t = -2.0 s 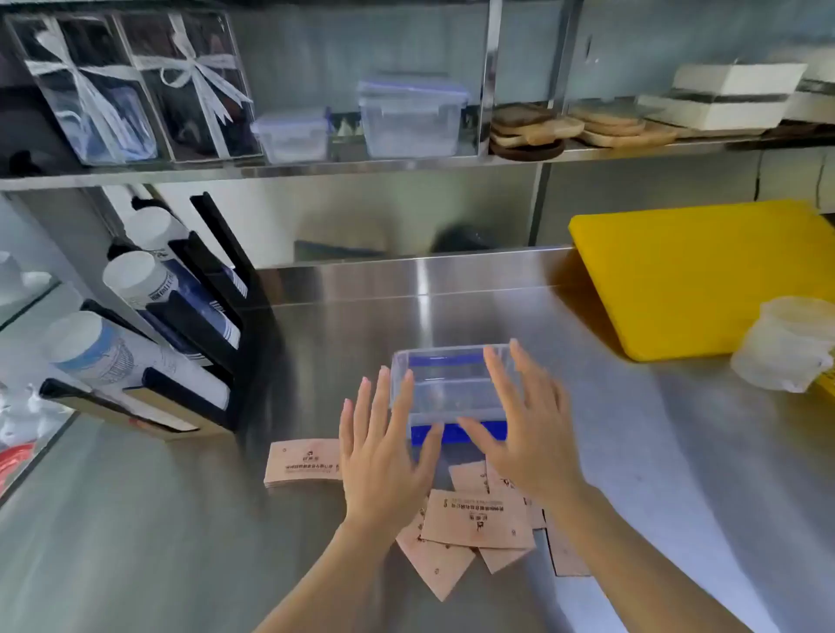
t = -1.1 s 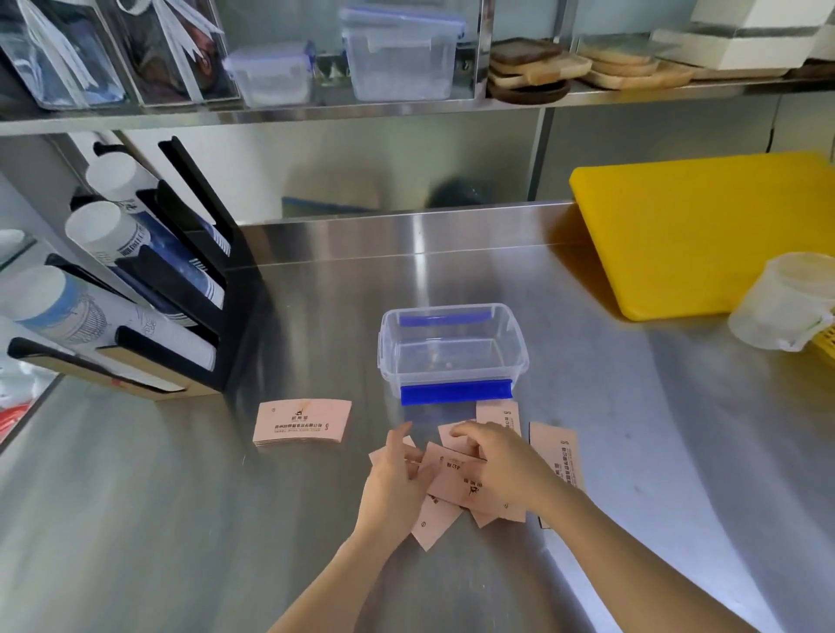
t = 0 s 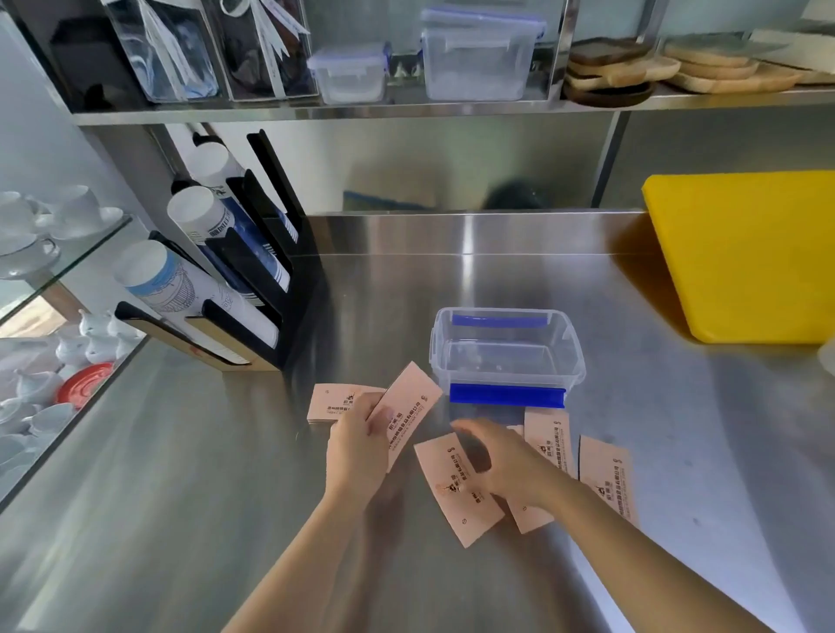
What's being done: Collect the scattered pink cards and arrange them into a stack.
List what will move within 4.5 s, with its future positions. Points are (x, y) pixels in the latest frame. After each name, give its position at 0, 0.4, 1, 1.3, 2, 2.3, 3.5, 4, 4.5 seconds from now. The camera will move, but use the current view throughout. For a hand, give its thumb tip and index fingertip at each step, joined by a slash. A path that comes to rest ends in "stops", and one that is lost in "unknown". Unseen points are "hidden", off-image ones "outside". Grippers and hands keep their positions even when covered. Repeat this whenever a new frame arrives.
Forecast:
pink printed card: (403, 411) (400, 422) (452, 450) (456, 443) (446, 432) (437, 430) hidden hidden hidden
pink printed card: (549, 441) (549, 441) (549, 441) (553, 455) (508, 459) (510, 477) (465, 441) (464, 418) (474, 410)
pink printed card: (528, 502) (528, 502) (528, 502) (528, 502) (528, 502) (528, 502) (528, 502) (561, 509) (511, 433)
left hand: (382, 411)/(396, 399) (378, 426)/(392, 407) (439, 440)/(447, 436) (439, 437)/(447, 434) (424, 426)/(433, 420) (416, 425)/(423, 419) (446, 444)/(458, 421) (427, 424)/(445, 405) (436, 417)/(452, 410)
right hand: (456, 480)/(448, 421) (462, 502)/(439, 422) (469, 439)/(477, 443) (531, 412)/(553, 405) (491, 480)/(509, 413) (509, 502)/(495, 423) (483, 440)/(475, 407) (523, 511)/(510, 447) (504, 431)/(516, 439)

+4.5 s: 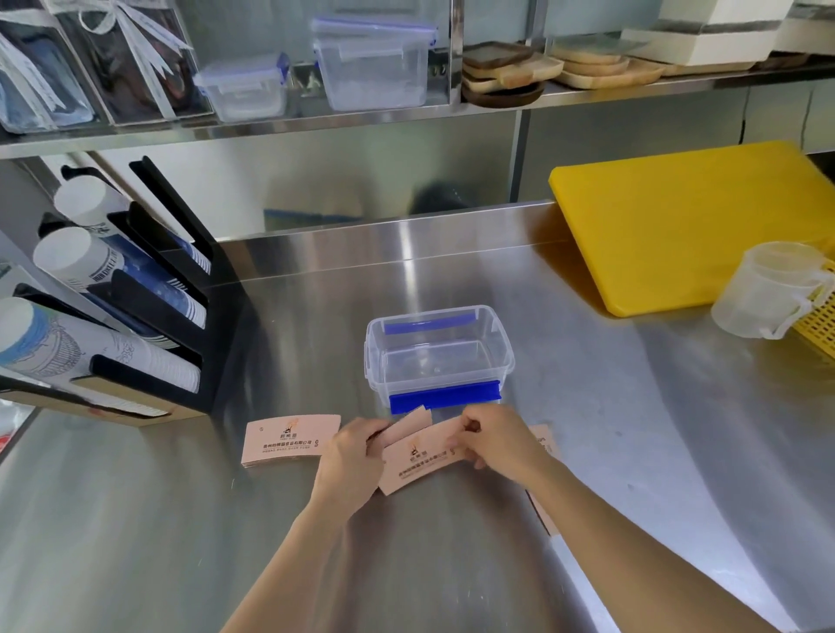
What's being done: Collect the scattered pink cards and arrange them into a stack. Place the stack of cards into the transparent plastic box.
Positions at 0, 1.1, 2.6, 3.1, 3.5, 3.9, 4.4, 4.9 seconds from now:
pink printed card: (544, 480) (503, 500) (393, 470) (381, 462) (359, 443) (264, 419) hidden hidden
left hand: (378, 436)/(394, 425) (415, 447)/(422, 421) (371, 471)/(373, 447) (359, 466)/(370, 465) (347, 465)/(354, 461) (266, 441)/(277, 435) (239, 439)/(254, 438) (254, 429)/(246, 450)
right hand: (447, 436)/(459, 443) (498, 462)/(515, 450) (447, 456)/(448, 438) (441, 446)/(437, 438) (433, 434)/(430, 416) (362, 416)/(364, 402) (324, 418)/(333, 409) (322, 423)/(353, 420)

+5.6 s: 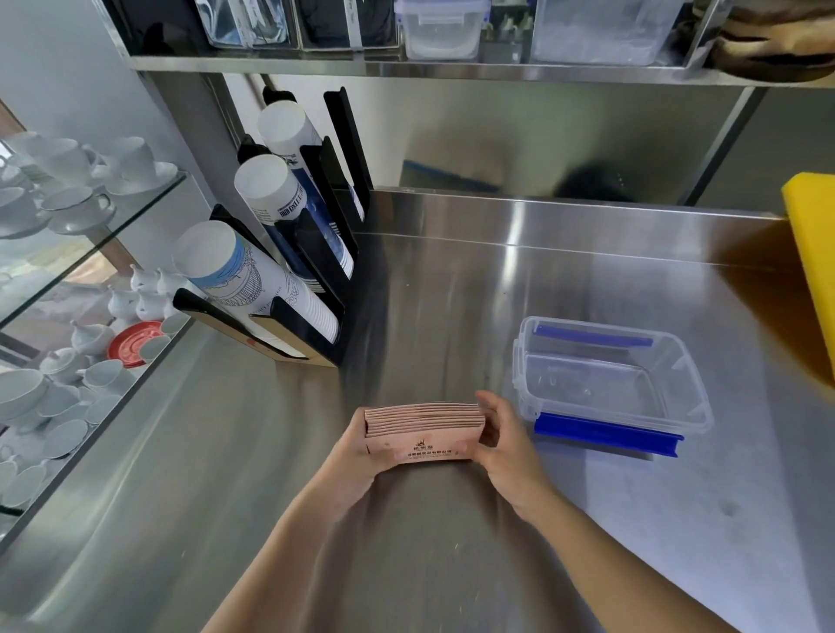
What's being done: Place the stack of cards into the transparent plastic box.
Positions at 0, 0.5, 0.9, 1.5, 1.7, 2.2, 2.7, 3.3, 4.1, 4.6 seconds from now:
stack of pink cards: (424, 435) (428, 435) (436, 443) (433, 446) (434, 447) (439, 449) (451, 427) (611, 355) (600, 380) (607, 381)
left hand: (405, 460)/(397, 426) (391, 416)/(405, 415) (401, 420)/(408, 429) (405, 472)/(398, 437) (404, 470)/(399, 435) (400, 474)/(396, 436) (407, 447)/(374, 430) (557, 344)/(544, 346) (558, 371)/(562, 367) (558, 365)/(538, 344)
right hand: (451, 447)/(463, 398) (467, 406)/(461, 387) (476, 417)/(469, 412) (471, 417)/(464, 409) (467, 422)/(464, 414) (477, 465)/(482, 423) (489, 441)/(514, 417) (646, 370)/(668, 368) (641, 378)/(631, 369) (641, 366)/(641, 367)

